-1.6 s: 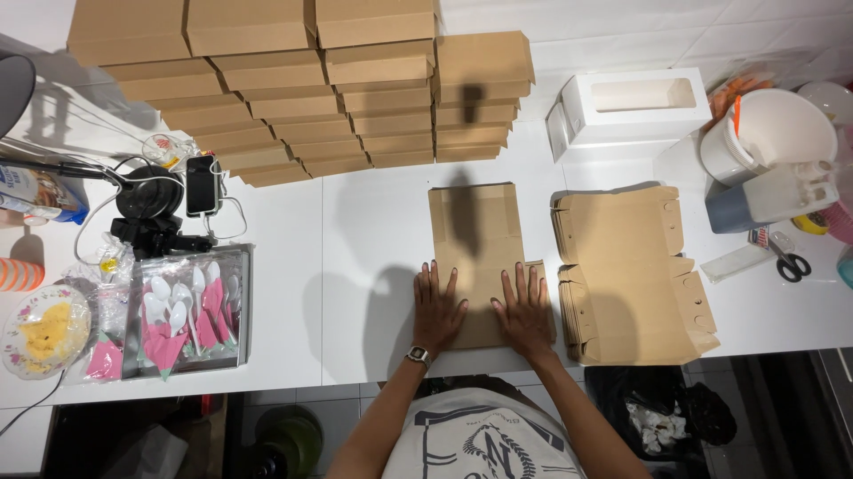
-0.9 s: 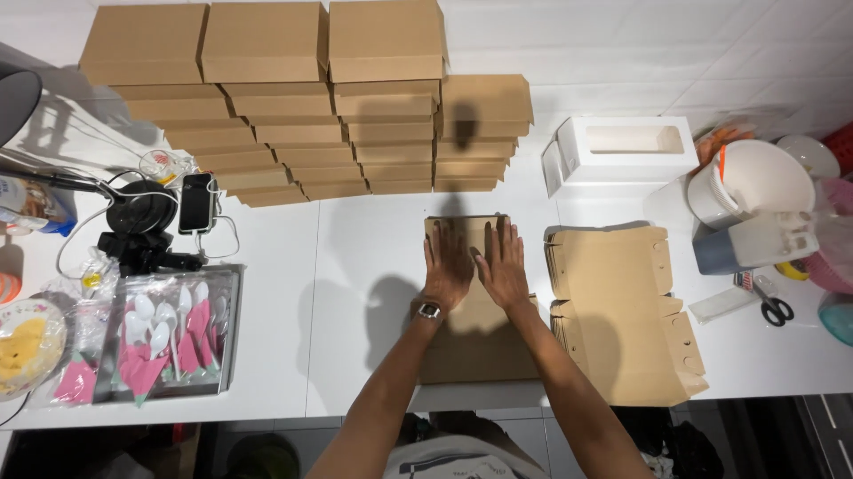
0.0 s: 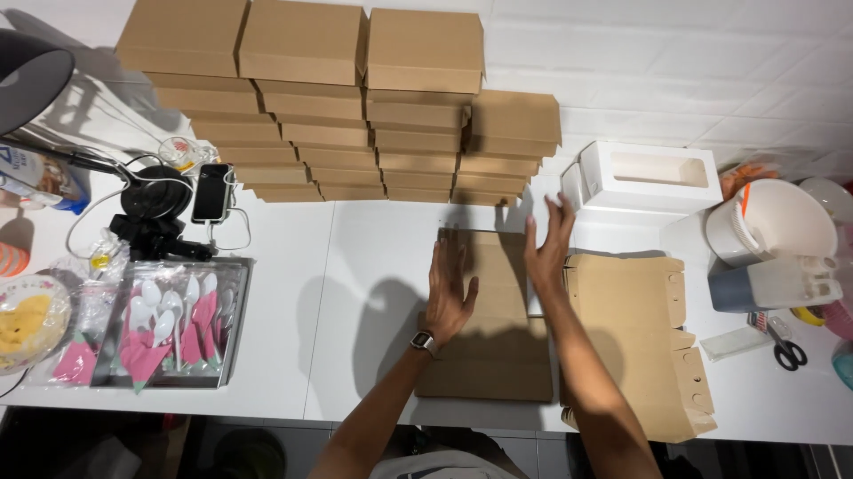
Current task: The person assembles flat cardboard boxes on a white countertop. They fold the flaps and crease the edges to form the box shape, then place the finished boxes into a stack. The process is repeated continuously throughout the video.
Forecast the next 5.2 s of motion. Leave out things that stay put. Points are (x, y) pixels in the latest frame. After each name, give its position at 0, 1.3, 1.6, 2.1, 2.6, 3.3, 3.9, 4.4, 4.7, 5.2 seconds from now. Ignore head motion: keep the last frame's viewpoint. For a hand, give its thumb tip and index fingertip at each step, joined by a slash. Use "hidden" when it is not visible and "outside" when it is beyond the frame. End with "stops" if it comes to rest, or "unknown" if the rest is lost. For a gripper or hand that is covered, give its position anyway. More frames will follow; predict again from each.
brown cardboard box: (425, 51) (416, 120) (334, 309) (319, 344) (325, 318) (321, 325) (331, 324) (333, 324) (332, 324) (322, 321)
left hand: (473, 276)/(464, 245) (344, 346)/(345, 327) (308, 350)/(295, 321) (268, 350)/(258, 364) (327, 361)/(329, 338) (302, 371)/(300, 343) (314, 330)/(306, 300) (330, 281)/(322, 252) (329, 283)/(325, 254) (306, 390)/(304, 348)
right hand: (526, 218)/(543, 194) (481, 158)/(450, 122) (372, 332)/(359, 317) (356, 353)/(358, 334) (301, 355)/(313, 329) (320, 382)/(337, 359) (320, 324)/(337, 295) (320, 281)/(336, 255) (317, 289)/(342, 257) (304, 384)/(315, 341)

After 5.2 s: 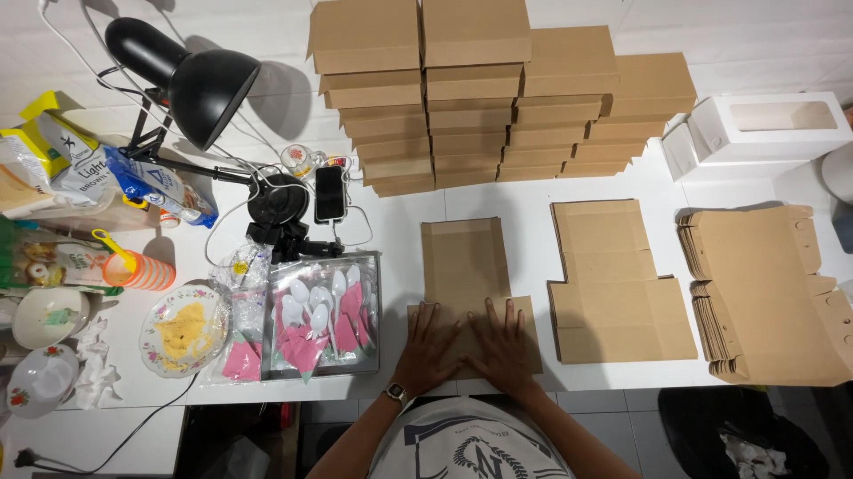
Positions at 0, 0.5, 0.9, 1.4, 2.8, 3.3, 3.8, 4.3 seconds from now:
brown cardboard box: (468, 295) (467, 300) (467, 297) (468, 305) (471, 309) (510, 312) (612, 281) (628, 280)
left hand: (465, 361)/(462, 320) (466, 392)/(452, 339) (471, 355)/(451, 321) (463, 303)/(449, 279) (456, 378)/(460, 364) (450, 252)/(471, 267) (564, 250)/(560, 246) (576, 287)/(546, 279)
right hand: (460, 356)/(467, 314) (470, 376)/(486, 325) (464, 356)/(478, 312) (464, 308)/(478, 283) (494, 386)/(476, 366) (571, 342)/(545, 338) (650, 344)/(631, 329) (668, 321)/(686, 299)

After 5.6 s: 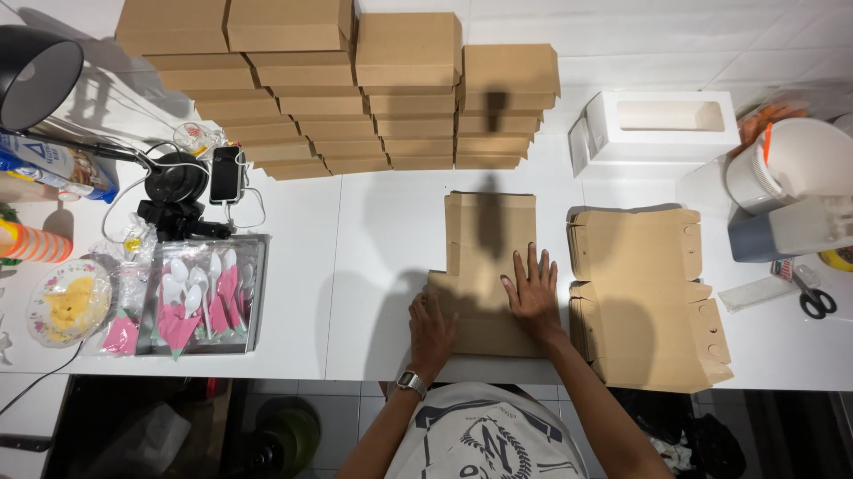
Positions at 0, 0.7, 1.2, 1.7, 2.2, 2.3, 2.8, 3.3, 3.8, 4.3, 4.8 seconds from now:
left hand: (455, 313)/(438, 295) (453, 290)/(448, 265) (472, 257)/(459, 230) (470, 225)/(450, 202) (475, 205)/(466, 177) (492, 199)/(489, 181) (505, 203)/(497, 197) (473, 258)/(463, 230) (459, 292)/(443, 261) (370, 176)/(359, 151) (318, 229)/(322, 216)
right hand: (501, 280)/(514, 253) (503, 280)/(519, 255) (497, 252)/(511, 233) (503, 220)/(515, 202) (526, 235)/(522, 247) (500, 300)/(498, 323) (486, 382)/(496, 355) (523, 308)/(530, 288) (520, 280)/(527, 263) (357, 88)/(359, 30) (355, 59)/(302, 12)

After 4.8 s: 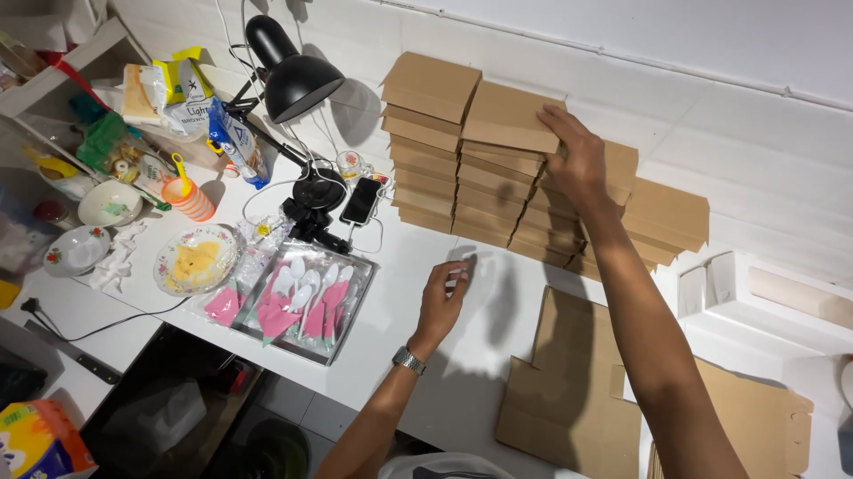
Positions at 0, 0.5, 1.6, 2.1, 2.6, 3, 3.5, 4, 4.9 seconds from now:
brown cardboard box: (513, 120) (437, 321) (424, 350) (419, 344) (427, 335) (433, 337) (432, 336) (431, 327) (438, 347)
left hand: (463, 276)/(467, 265) (397, 301)/(410, 287) (393, 391)/(398, 368) (405, 382)/(410, 344) (422, 350)/(428, 322) (437, 317)/(443, 300) (444, 308)/(449, 283) (414, 374)/(420, 337) (393, 289)/(416, 310)
right hand: (558, 156)/(540, 113) (462, 360)/(458, 336) (422, 405)/(449, 377) (402, 384)/(415, 356) (420, 340)/(437, 319) (439, 307)/(452, 292) (444, 298)/(463, 280) (412, 364)/(428, 336) (472, 384)/(458, 367)

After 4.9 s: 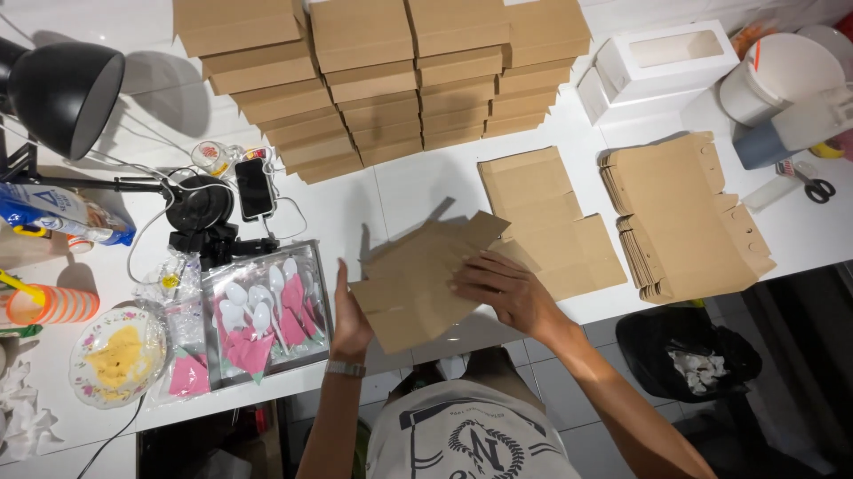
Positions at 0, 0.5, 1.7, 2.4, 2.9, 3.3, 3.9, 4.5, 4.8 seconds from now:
brown cardboard box: (424, 279) (542, 220) (539, 220) (542, 223) (547, 227) (549, 226) (548, 225) (548, 226) (541, 230)
left hand: (348, 255)/(380, 259) (493, 204)/(486, 194) (541, 205)/(529, 188) (542, 210)/(526, 181) (553, 288)/(521, 250) (567, 306)/(524, 252) (569, 305)/(519, 252) (538, 256)/(493, 243) (513, 206)/(488, 198)
right hand: (475, 292)/(453, 286) (580, 275)/(559, 269) (561, 185)/(560, 174) (556, 195)/(550, 171) (583, 244)/(592, 218) (563, 305)/(556, 258) (564, 296)/(556, 259) (601, 211)/(609, 196) (578, 177)/(582, 176)

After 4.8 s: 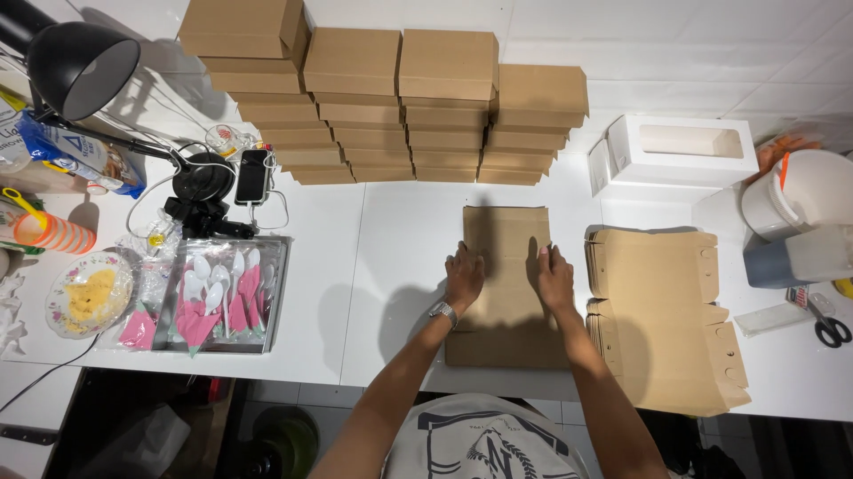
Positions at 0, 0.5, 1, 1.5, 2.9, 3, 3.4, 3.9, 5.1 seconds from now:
brown cardboard box: (241, 28) (241, 28) (241, 28) (241, 28) (349, 285) (355, 283) (352, 301) (358, 301) (373, 290)
left hand: (480, 256)/(461, 241) (499, 321)/(493, 287) (423, 259)/(405, 233) (170, 58)/(145, 38) (327, 297)/(326, 274) (342, 308)/(350, 295) (343, 364)/(337, 319) (348, 306)/(342, 279) (363, 248)/(359, 220)
right hand: (544, 245)/(556, 245) (512, 309)/(527, 280) (498, 282)/(502, 255) (277, 92)/(280, 38) (358, 281)/(362, 279) (337, 294)/(337, 292) (349, 344)/(362, 315) (342, 304)/(343, 282) (362, 245)/(371, 222)

